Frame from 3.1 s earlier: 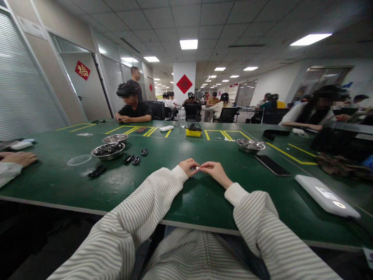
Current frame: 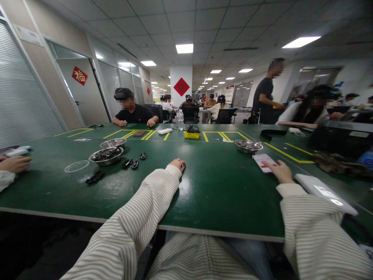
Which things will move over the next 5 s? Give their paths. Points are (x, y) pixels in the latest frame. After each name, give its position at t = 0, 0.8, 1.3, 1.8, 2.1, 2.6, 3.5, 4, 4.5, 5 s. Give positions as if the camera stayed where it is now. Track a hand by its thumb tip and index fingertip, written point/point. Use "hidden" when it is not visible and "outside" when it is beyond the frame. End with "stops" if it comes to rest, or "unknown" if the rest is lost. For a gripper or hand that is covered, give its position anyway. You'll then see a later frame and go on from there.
small red and black plastic part: hidden hidden (197, 172) (198, 172) (197, 172) (197, 172) (172, 162) (195, 172) (198, 171) (199, 171)
left hand: (184, 167)/(185, 165) (191, 170)/(193, 168) (198, 175)/(200, 171) (198, 176)/(199, 172) (198, 176)/(199, 172) (197, 176)/(198, 171) (175, 161)/(174, 161) (197, 176)/(198, 173) stops
right hand: (263, 162)/(278, 161) (240, 165)/(244, 156) (201, 173)/(199, 170) (202, 174)/(200, 174) (202, 176)/(200, 174) (203, 175)/(201, 174) (203, 176)/(201, 174) (202, 175)/(200, 173) (202, 174)/(201, 172) (202, 172)/(201, 171)

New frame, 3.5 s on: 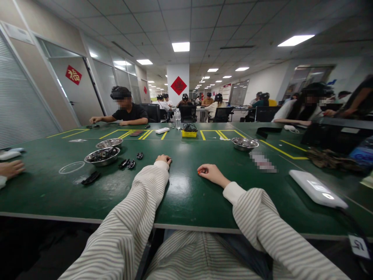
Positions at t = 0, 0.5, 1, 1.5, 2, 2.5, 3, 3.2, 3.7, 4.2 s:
small red and black plastic part: (169, 161) (191, 171) (194, 169) (195, 169) (194, 170) hidden hidden hidden (157, 159) hidden
left hand: (171, 161)/(171, 160) (194, 175)/(194, 172) (194, 172)/(194, 169) (194, 172)/(194, 169) (192, 173)/(194, 170) (161, 159)/(163, 159) (162, 159)/(162, 159) (165, 158)/(164, 158) (200, 177)/(201, 175) (160, 160)/(162, 156)

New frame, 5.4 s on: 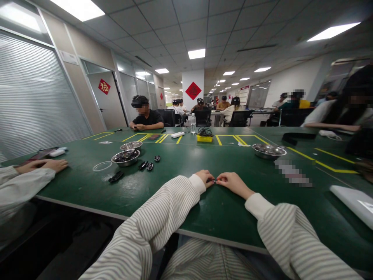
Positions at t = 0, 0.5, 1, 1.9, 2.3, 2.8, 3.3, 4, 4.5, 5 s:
small red and black plastic part: (212, 180) (212, 180) (212, 180) (214, 176) (216, 178) hidden hidden hidden hidden (180, 164)
left hand: (214, 184)/(214, 181) (214, 184)/(214, 181) (213, 183)/(212, 180) (214, 180)/(214, 177) (214, 183)/(217, 178) (210, 179)/(212, 178) (179, 163)/(180, 163) (182, 165)/(182, 162) (183, 164)/(182, 163) (199, 172)/(200, 171)

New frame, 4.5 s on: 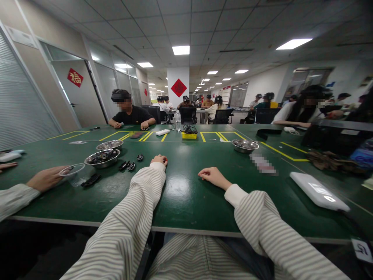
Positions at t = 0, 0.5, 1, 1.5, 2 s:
small red and black plastic part: hidden (163, 162) (163, 162) (165, 161) (194, 172)
left hand: (167, 162)/(166, 161) (182, 169)/(184, 167) (198, 181)/(199, 176) (165, 162)/(166, 162) (193, 174)/(196, 172)

